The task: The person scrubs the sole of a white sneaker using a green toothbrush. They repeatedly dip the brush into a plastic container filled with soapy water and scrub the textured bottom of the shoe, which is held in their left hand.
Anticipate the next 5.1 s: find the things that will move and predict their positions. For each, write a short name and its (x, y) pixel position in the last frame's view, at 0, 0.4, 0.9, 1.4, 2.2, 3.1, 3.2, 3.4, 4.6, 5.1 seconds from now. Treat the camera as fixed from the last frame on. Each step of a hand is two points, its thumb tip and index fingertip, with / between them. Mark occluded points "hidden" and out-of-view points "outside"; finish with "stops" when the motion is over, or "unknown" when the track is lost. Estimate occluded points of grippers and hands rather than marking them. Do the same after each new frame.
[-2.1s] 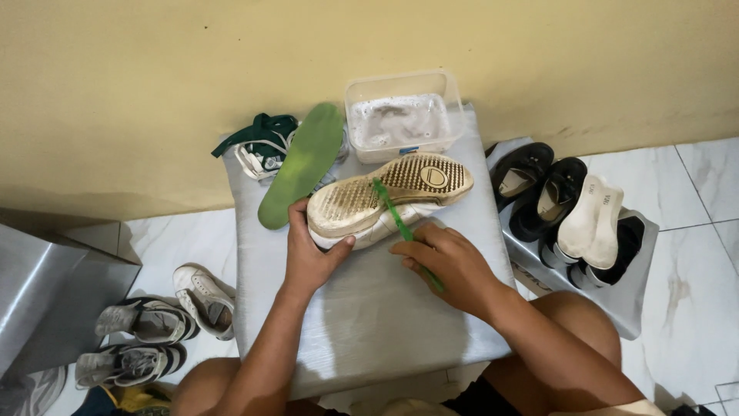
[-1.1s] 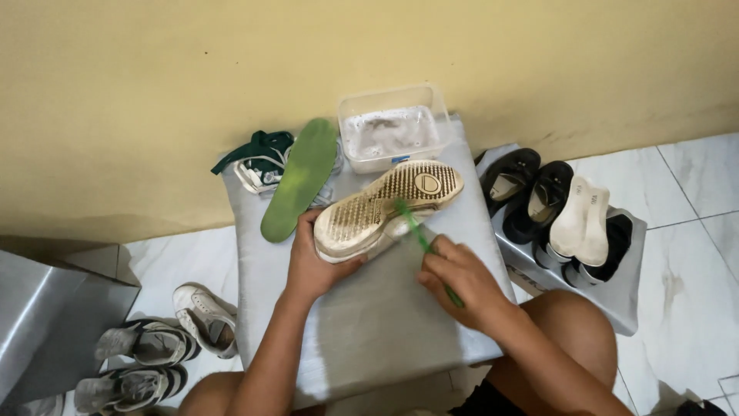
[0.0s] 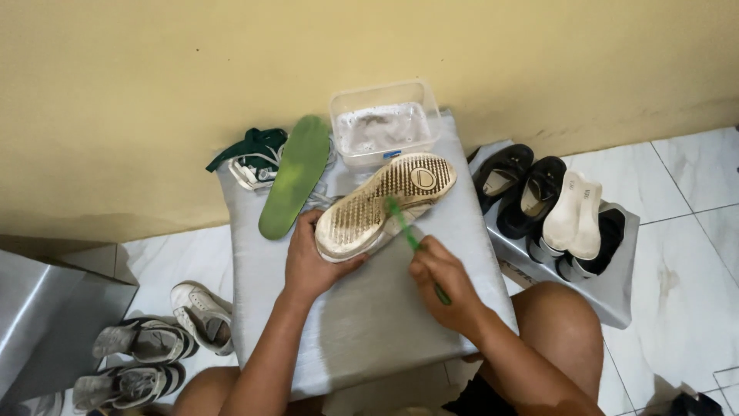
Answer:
right hand: (413, 260)/(418, 283) (409, 263)/(416, 278) (415, 263)/(416, 283) (410, 260)/(417, 281) (419, 258)/(426, 284) (406, 262)/(413, 283) (397, 270)/(405, 289) (404, 263)/(412, 282) stops

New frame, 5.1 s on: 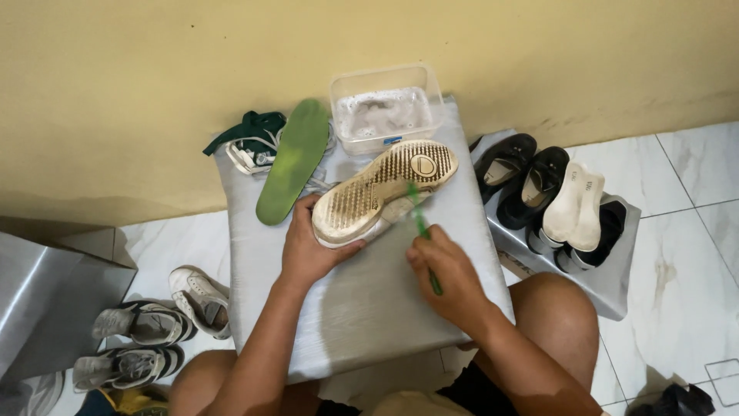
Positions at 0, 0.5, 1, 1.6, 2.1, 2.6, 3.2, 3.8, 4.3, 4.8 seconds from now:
green toothbrush: (425, 236) (414, 239) (422, 230) (416, 238) (408, 239) (417, 231) (422, 235) (422, 228) (412, 237) (415, 241)

